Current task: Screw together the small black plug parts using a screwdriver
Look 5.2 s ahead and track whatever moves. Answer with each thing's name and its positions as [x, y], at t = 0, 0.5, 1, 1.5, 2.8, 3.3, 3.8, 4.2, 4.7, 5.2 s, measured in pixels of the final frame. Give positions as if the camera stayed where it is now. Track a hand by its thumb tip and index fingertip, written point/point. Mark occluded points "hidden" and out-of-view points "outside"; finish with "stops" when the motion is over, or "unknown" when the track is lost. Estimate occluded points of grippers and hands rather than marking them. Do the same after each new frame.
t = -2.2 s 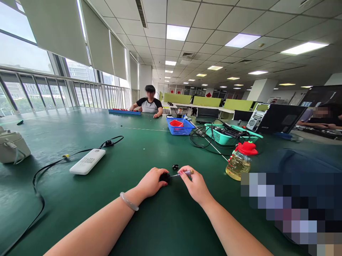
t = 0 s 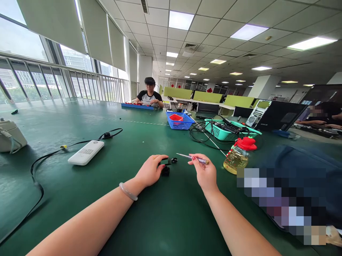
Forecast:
small screwdriver with clear handle: [193, 158] [187, 161] [187, 166] [193, 162] [192, 167] stops
black plug housing: [166, 171] [166, 171] [161, 167] hidden [86, 176] [86, 176] [86, 176] [89, 174] stops
small black plug insert: [174, 161] [174, 163] [173, 177] [175, 182] hidden hidden hidden hidden hidden hidden
flat black plug cover: [166, 163] hidden hidden hidden hidden hidden hidden hidden [73, 174] [79, 165]
left hand: [162, 165]/[168, 158] [160, 166]/[161, 164] [163, 170]/[165, 165] [181, 185]/[178, 179] [85, 155]/[87, 155] [90, 162]/[89, 157] [89, 166]/[88, 161] [93, 173]/[92, 169] [82, 170]/[78, 167] [86, 169]/[88, 155]
right hand: [192, 158]/[189, 157] [186, 160]/[184, 160] [186, 160]/[184, 164] [194, 155]/[192, 159] [192, 157]/[190, 161] stops

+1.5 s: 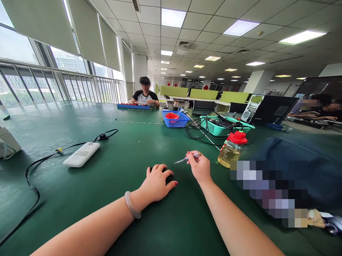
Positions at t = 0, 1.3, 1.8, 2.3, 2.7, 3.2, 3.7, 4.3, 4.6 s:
black plug housing: hidden [82, 177] [82, 177] [82, 177] [85, 176] [87, 177] [87, 177] [88, 174] [89, 174]
flat black plug cover: hidden hidden hidden hidden hidden [70, 176] [75, 167] [85, 171] [86, 171]
left hand: [176, 182]/[173, 176] [80, 157]/[82, 157] [85, 164]/[84, 158] [84, 167]/[84, 163] [89, 174]/[88, 170] [78, 172]/[75, 169] [81, 171]/[83, 157] [82, 178]/[93, 166] [84, 178]/[94, 165]

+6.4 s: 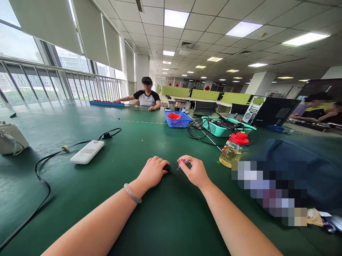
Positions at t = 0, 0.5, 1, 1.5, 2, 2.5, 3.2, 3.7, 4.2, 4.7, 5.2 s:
small screwdriver with clear handle: [183, 164] [179, 166] [176, 169] [179, 165] [174, 170] [172, 174] [173, 174] [173, 174] [174, 171] [180, 160] [179, 163]
black plug housing: [167, 169] [166, 169] [163, 166] [162, 166] [162, 165] [162, 166] [162, 165] [161, 165] [162, 165] [162, 166] [163, 167]
flat black plug cover: [166, 166] [164, 166] [161, 163] stops
left hand: [166, 171]/[168, 166] [166, 172]/[167, 161] [161, 168]/[162, 159] [161, 169]/[163, 162] [161, 169]/[162, 163] [161, 169]/[163, 162] [161, 169]/[162, 162] [160, 169]/[162, 162] [161, 169]/[163, 159] [160, 170]/[164, 161] [162, 171]/[165, 163]
right hand: [179, 161]/[178, 164] [177, 163]/[176, 167] [174, 170]/[171, 171] [177, 165]/[174, 164] [172, 172]/[169, 172] [170, 176]/[167, 177] [171, 175]/[167, 177] [171, 175]/[167, 177] [171, 173]/[166, 175] [178, 161]/[177, 160] [175, 161]/[177, 164]

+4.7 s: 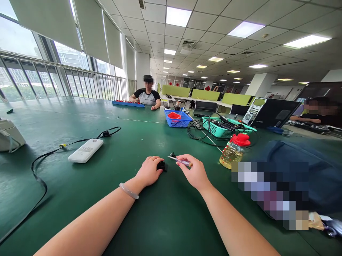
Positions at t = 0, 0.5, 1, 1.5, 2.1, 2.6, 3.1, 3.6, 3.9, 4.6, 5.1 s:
small screwdriver with clear handle: [181, 161] [180, 164] [178, 167] [173, 170] [180, 164] [179, 163] [188, 156] [182, 159] [180, 161] [181, 164] [181, 164]
small black plug insert: [173, 154] [173, 154] [173, 154] [173, 154] [173, 154] [173, 154] [173, 154] [170, 155] [166, 159] [156, 175] hidden
left hand: [161, 170]/[164, 161] [162, 171]/[166, 163] [163, 172]/[165, 162] [166, 174]/[167, 164] [165, 173]/[167, 163] [164, 166]/[168, 157] [156, 164]/[158, 163] [168, 174]/[169, 167] [161, 168]/[158, 163] [156, 176]/[158, 173] [94, 160]/[97, 159]
right hand: [179, 162]/[178, 161] [176, 161]/[178, 164] [176, 166]/[175, 166] [170, 172]/[168, 172] [177, 165]/[176, 165] [178, 162]/[178, 163] [185, 156]/[185, 155] [180, 161]/[179, 160] [179, 164]/[178, 164] [184, 162]/[182, 160] [183, 163]/[181, 161]

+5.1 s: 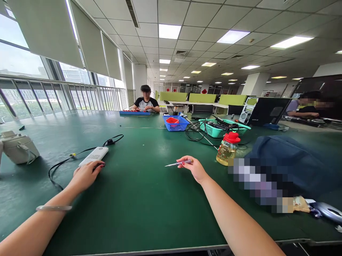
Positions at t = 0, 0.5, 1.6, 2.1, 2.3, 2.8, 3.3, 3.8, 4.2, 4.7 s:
flat black plug cover: hidden hidden hidden hidden hidden hidden hidden [86, 169] [95, 173] [95, 173]
left hand: [102, 165]/[104, 164] [89, 162]/[88, 164] [94, 165]/[97, 163] unknown

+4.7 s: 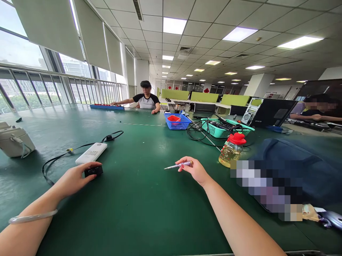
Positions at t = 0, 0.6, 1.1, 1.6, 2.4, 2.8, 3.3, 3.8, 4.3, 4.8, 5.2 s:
small screwdriver with clear handle: [178, 166] [178, 166] [181, 164] [181, 163] [178, 165] [175, 171] [169, 181] [172, 175] [167, 181] [165, 186] [163, 189]
black plug housing: [96, 171] [97, 172] [159, 164] [165, 169] stops
flat black plug cover: [92, 170] [94, 170] [158, 161] [163, 166] stops
left hand: [96, 174]/[100, 165] [97, 173]/[98, 165] [159, 166]/[164, 157] [164, 170]/[167, 160] [166, 170]/[168, 160] [165, 170]/[168, 161] [163, 170]/[168, 162] [164, 170]/[169, 164] [163, 170]/[168, 164] [163, 171]/[168, 162] [162, 171]/[168, 159]
right hand: [180, 165]/[178, 164] [179, 164]/[177, 163] [180, 160]/[180, 160] [179, 160]/[179, 162] [176, 165]/[175, 165] [171, 172]/[169, 173] [165, 179]/[165, 182] [167, 176]/[168, 177] [163, 182]/[164, 184] [160, 191]/[166, 191] [158, 197]/[163, 195]

